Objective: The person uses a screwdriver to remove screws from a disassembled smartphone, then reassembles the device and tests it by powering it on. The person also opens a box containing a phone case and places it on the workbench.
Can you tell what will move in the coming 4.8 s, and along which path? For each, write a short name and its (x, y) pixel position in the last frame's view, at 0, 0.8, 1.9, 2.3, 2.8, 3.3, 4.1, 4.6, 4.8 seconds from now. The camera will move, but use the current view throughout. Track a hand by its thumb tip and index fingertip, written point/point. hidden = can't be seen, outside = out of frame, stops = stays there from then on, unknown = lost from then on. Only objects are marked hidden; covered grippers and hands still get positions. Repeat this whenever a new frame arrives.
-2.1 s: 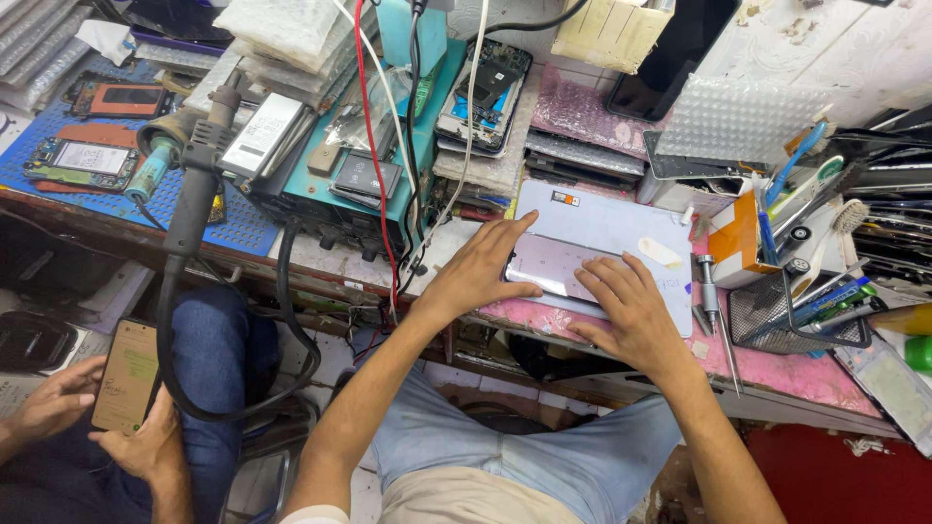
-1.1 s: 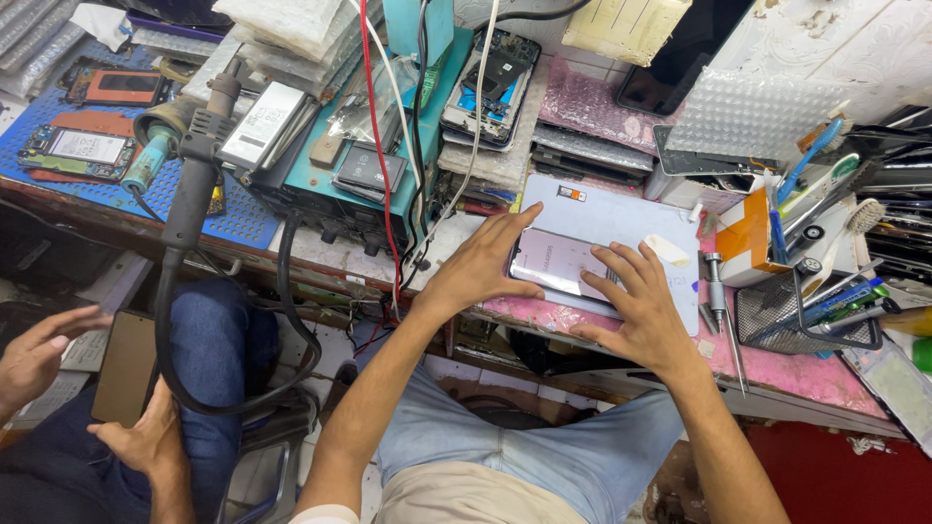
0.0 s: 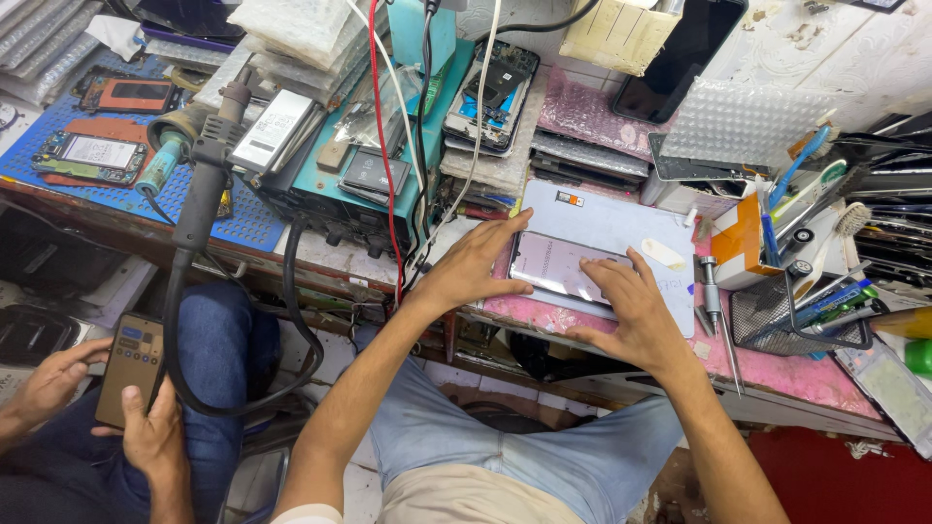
black smartphone: (572, 271) (576, 270) (592, 228) (587, 224) (578, 224) stops
left hand: (529, 294)/(529, 208) (528, 295)/(531, 212) (541, 152)/(620, 139) (536, 145)/(620, 136) (532, 138)/(608, 136) (527, 132)/(603, 130) (533, 147)/(616, 139) (532, 151)/(615, 138) (525, 147)/(611, 136)
right hand: (570, 334)/(583, 271) (574, 329)/(586, 267) (547, 265)/(612, 209) (538, 265)/(585, 215) (542, 315)/(570, 276) (547, 312)/(577, 283) (547, 227)/(596, 177) (547, 237)/(588, 193) (546, 275)/(578, 236)

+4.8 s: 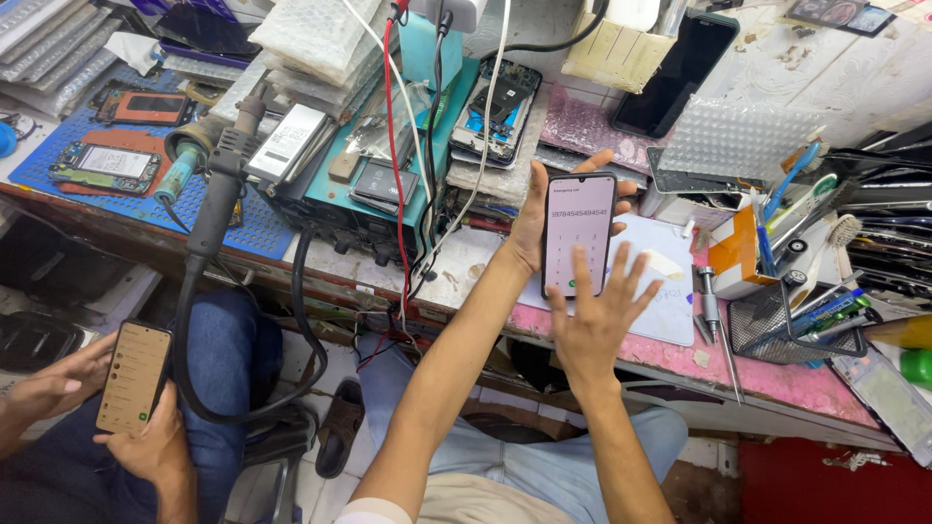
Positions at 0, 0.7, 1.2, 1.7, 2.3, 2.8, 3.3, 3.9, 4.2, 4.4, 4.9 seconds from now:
black smartphone: (578, 236) (576, 238) (576, 240) (579, 246) (583, 251) (587, 254) (584, 254) (582, 255) (595, 261) (605, 268) (655, 266)
left hand: (531, 162)/(613, 153) (526, 156)/(608, 152) (530, 156)/(612, 154) (536, 160)/(619, 160) (547, 166)/(627, 169) (551, 168)/(633, 178) (548, 168)/(630, 176) (551, 168)/(631, 180) (564, 177)/(639, 186) (591, 180)/(632, 188) (578, 211)/(582, 204)
right hand: (548, 285)/(580, 248) (559, 326)/(590, 301) (557, 329)/(600, 304) (587, 294)/(616, 260) (575, 292)/(620, 250) (595, 292)/(621, 261) (575, 302)/(616, 261) (581, 298)/(614, 264) (594, 295)/(627, 260) (608, 294)/(635, 261) (656, 294)/(677, 263)

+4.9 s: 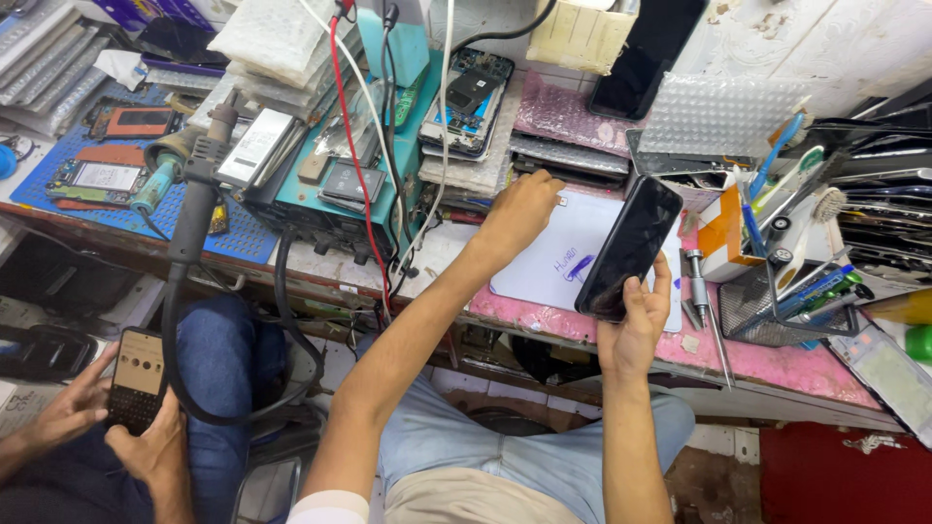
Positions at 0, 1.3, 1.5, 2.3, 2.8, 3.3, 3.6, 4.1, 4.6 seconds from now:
black smartphone: (629, 249) (612, 256) (604, 258) (589, 259) (580, 262) (574, 265) (585, 260) stops
SIM card tray: (561, 201) (545, 215) (544, 214) (554, 206) (543, 213) (534, 220) (542, 213) (551, 211) hidden
left hand: (553, 199)/(556, 192) (571, 204)/(566, 206) (567, 203)/(565, 206) (555, 209)/(550, 211) (542, 218)/(534, 206) (539, 223)/(531, 195) (539, 195)/(545, 188) (550, 212)/(563, 188) (554, 216)/(562, 198)
right hand: (630, 278)/(652, 245) (625, 279)/(633, 240) (617, 278)/(625, 238) (604, 279)/(618, 240) (594, 279)/(609, 242) (590, 281)/(601, 242) (603, 278)/(609, 241) stops

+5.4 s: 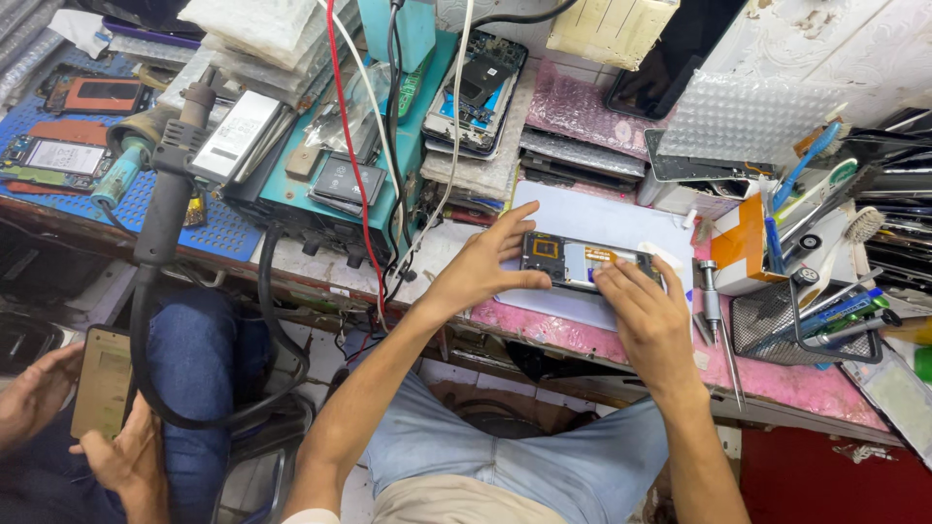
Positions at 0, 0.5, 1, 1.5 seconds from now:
small dark screwdriver: (702, 326) (702, 326) (712, 331) (670, 285)
left hand: (548, 280)/(537, 203) (536, 307)/(548, 227) (532, 305)/(535, 221) (546, 306)/(551, 234)
right hand: (620, 298)/(600, 271) (668, 340)/(675, 319) (721, 331)/(728, 322) (669, 285)/(679, 268)

